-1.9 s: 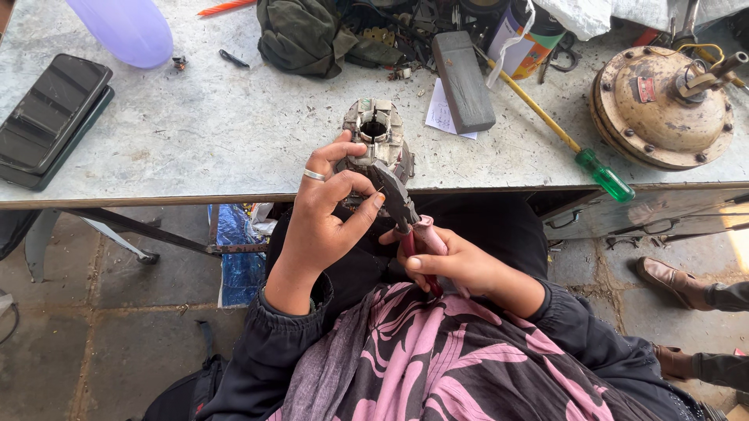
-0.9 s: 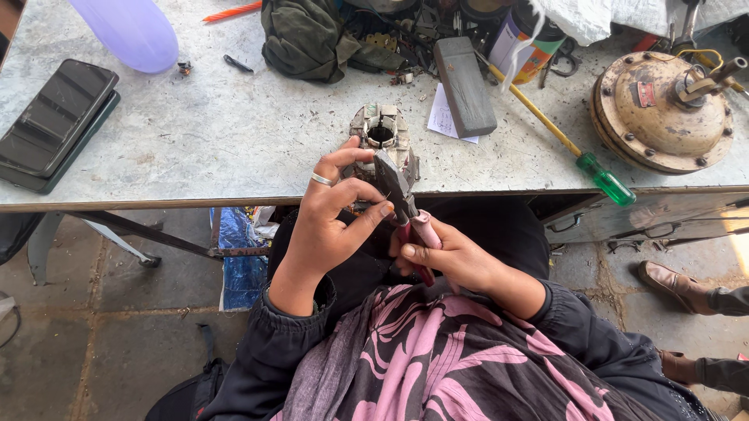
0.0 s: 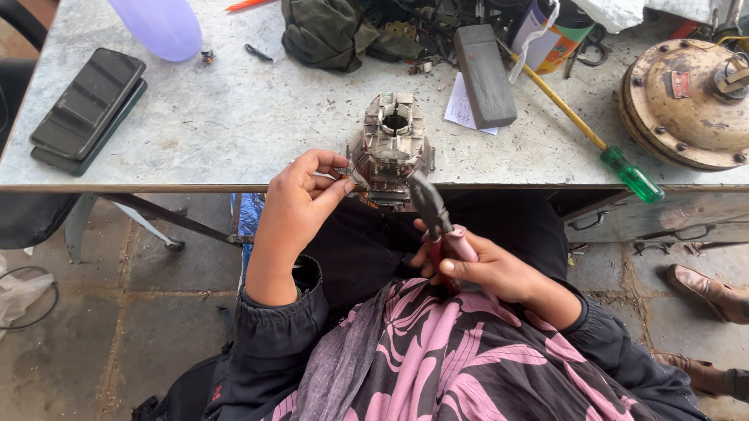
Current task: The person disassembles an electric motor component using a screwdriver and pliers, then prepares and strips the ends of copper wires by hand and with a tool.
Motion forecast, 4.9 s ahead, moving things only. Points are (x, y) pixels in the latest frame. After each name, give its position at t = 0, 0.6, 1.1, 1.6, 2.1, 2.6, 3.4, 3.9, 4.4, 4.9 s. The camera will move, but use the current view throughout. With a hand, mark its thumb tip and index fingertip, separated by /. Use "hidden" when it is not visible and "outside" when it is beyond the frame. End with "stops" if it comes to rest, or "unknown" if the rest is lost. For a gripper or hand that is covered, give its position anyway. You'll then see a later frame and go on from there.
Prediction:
pliers with pink and red handles: (445, 233) (394, 223) (388, 221) (390, 219) (405, 221) (461, 230) (507, 151) stops
small copper coil piece with metal tip: (351, 174) (345, 177) (346, 177) (350, 178) (333, 176) (317, 158) (451, 230) (469, 250) (475, 256) (486, 258)
left hand: (348, 183)/(341, 164) (351, 189)/(345, 169) (356, 189)/(348, 169) (356, 191)/(351, 174) (336, 185)/(332, 164) (314, 164)/(304, 153) (442, 237)/(438, 225) (461, 256)/(457, 245) (464, 265)/(462, 248) (480, 263)/(478, 248)
right hand: (443, 264)/(419, 226) (397, 253)/(382, 222) (389, 246)/(373, 231) (391, 242)/(371, 220) (413, 243)/(377, 223) (469, 267)/(448, 222) (482, 231)/(488, 185) (471, 267)/(479, 247) (482, 271)/(488, 253) (487, 267)/(496, 252)

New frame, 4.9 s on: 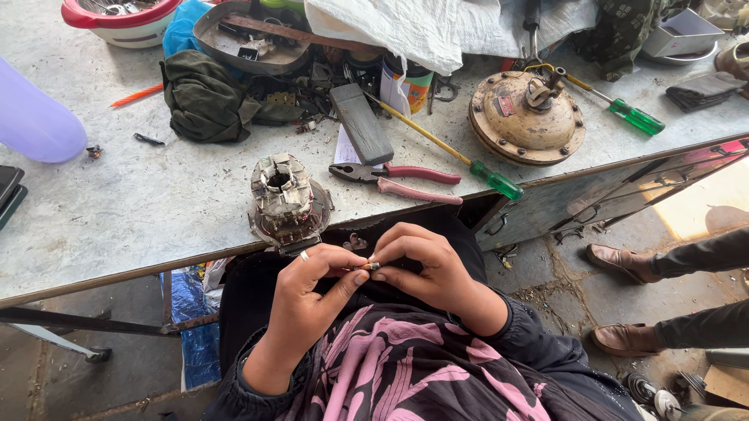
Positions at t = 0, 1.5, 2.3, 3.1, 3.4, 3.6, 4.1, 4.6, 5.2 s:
small copper coil piece with metal tip: (371, 268) (465, 296) (464, 285) (461, 283) (471, 280) (470, 276) (464, 276) (455, 270) (358, 218)
left hand: (365, 273)/(362, 261) (459, 301)/(456, 290) (466, 275)/(454, 287) (453, 273)/(457, 294) (467, 282)/(466, 273) (472, 286)/(467, 272) (464, 271)/(453, 277) (450, 268)/(445, 274) (352, 220)/(345, 220)
right hand: (377, 276)/(377, 261) (467, 312)/(475, 291) (457, 303)/(471, 285) (463, 295)/(475, 279) (480, 283)/(488, 272) (480, 277)/(486, 265) (462, 289)/(472, 277) (462, 277)/(466, 274) (426, 162)/(420, 150)

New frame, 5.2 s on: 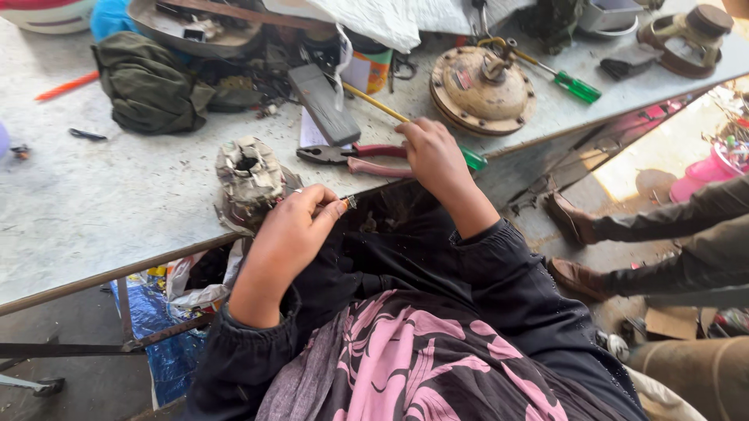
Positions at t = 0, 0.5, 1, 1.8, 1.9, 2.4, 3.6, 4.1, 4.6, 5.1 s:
pliers with pink and red handles: (353, 158) (358, 162) (406, 182) (392, 242) (392, 243) (390, 245) (392, 242) (392, 241) (395, 236) (395, 235)
small copper coil piece with metal tip: (348, 202) (343, 182) (344, 169) (367, 191) (367, 192) (369, 196) (370, 195) (363, 189) stops
left hand: (343, 205)/(334, 206) (337, 185)/(329, 185) (337, 175)/(340, 174) (365, 190)/(369, 191) (366, 191)/(370, 192) (366, 196)/(371, 199) (368, 193)/(366, 194) (357, 190)/(359, 191) (356, 190)/(352, 192) (358, 185)/(356, 185)
right hand: (406, 142)/(399, 130) (386, 157)/(383, 144) (421, 193)/(419, 177) (395, 282)/(394, 231) (395, 283)/(393, 231) (397, 273)/(388, 243) (399, 267)/(389, 241) (399, 263)/(388, 239) (403, 256)/(391, 236) (404, 254)/(391, 236)

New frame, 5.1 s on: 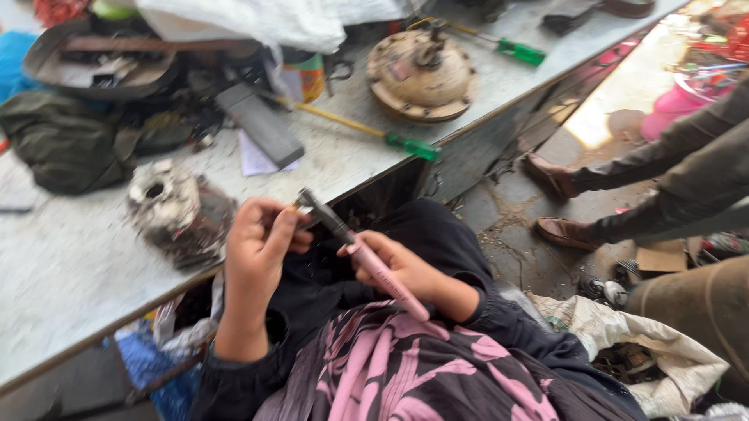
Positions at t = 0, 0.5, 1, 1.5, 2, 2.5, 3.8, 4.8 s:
pliers with pink and red handles: (355, 246) (358, 246) (353, 249) (346, 254) (354, 249) (371, 247) (368, 251) (363, 253)
small copper coil piece with metal tip: (298, 208) (309, 213) (306, 218) (300, 221) (313, 215) (340, 223) (337, 224) (334, 216)
left hand: (288, 212)/(289, 211) (301, 214)/(304, 218) (302, 220)/(300, 226) (299, 223)/(294, 230) (315, 220)/(312, 227) (348, 229)/(337, 228) (343, 229)/(335, 229) (332, 217)/(335, 233)
right hand: (357, 270)/(342, 253) (361, 277)/(342, 252) (358, 262)/(336, 261) (368, 256)/(325, 262) (367, 284)/(337, 248) (357, 271)/(354, 259) (358, 275)/(349, 258) (361, 285)/(338, 247)

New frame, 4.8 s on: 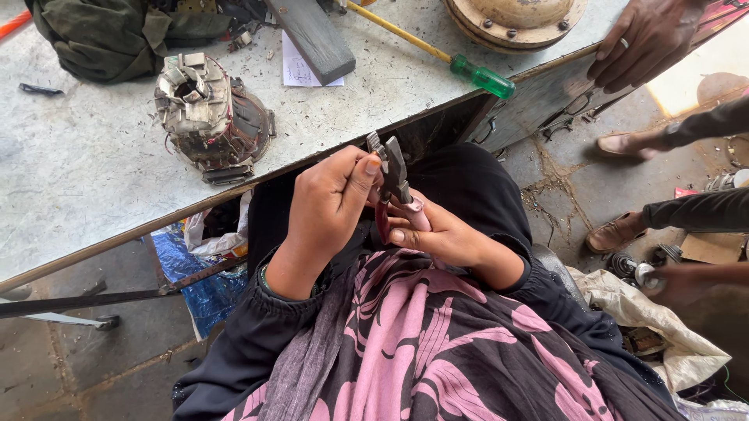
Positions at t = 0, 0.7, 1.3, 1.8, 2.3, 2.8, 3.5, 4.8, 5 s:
pliers with pink and red handles: (400, 202) (405, 203) (407, 208) (409, 204) (361, 218) (380, 182) (386, 175) (335, 211) (346, 199)
small copper coil piece with metal tip: (377, 157) (375, 159) (389, 178) (388, 168) (318, 196) (353, 146) (382, 118) (257, 203) (251, 202)
left hand: (375, 158)/(375, 176) (383, 163)/(368, 177) (401, 190)/(381, 186) (399, 205)/(374, 171) (303, 202)/(325, 222) (207, 267)/(226, 176) unknown
right hand: (394, 236)/(375, 192) (387, 235)/(376, 204) (391, 232)/(387, 220) (387, 225)/(385, 225) (340, 232)/(340, 207) (350, 205)/(351, 182) (362, 202)/(355, 180) (322, 234)/(315, 185) (340, 224)/(328, 174)

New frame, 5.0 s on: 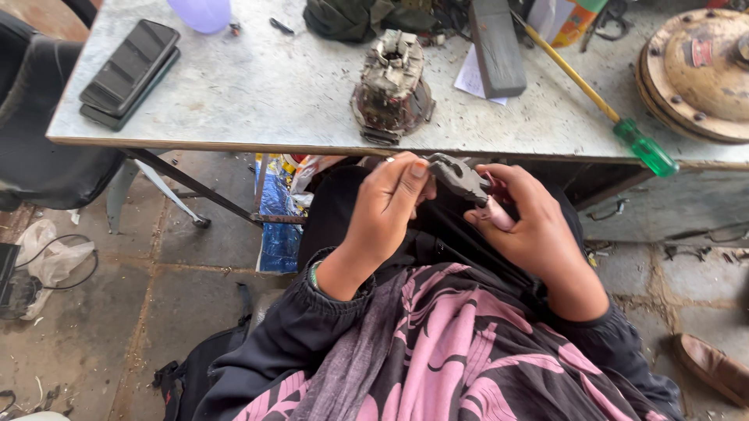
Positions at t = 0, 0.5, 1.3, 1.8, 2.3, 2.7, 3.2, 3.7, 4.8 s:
pliers with pink and red handles: (486, 199) (526, 166) (572, 109) stops
small copper coil piece with metal tip: (424, 163) (389, 126) (420, 150) (468, 176) (486, 185) (483, 207) (463, 192) (477, 249) (476, 204)
left hand: (421, 163)/(429, 185) (365, 132)/(398, 145) (422, 155)/(433, 155) (474, 194)/(475, 179) (474, 195)/(471, 178) (460, 206)/(465, 195) (451, 197)/(456, 184) (465, 239)/(471, 229) (460, 205)/(463, 192)
right hand: (468, 218)/(481, 171) (521, 190)/(513, 157) (530, 136)/(546, 111) (484, 201)/(498, 173) (499, 209)/(503, 203) (513, 193)/(510, 194) (501, 217)/(497, 218) (497, 220)/(491, 216) (505, 216)/(488, 181)

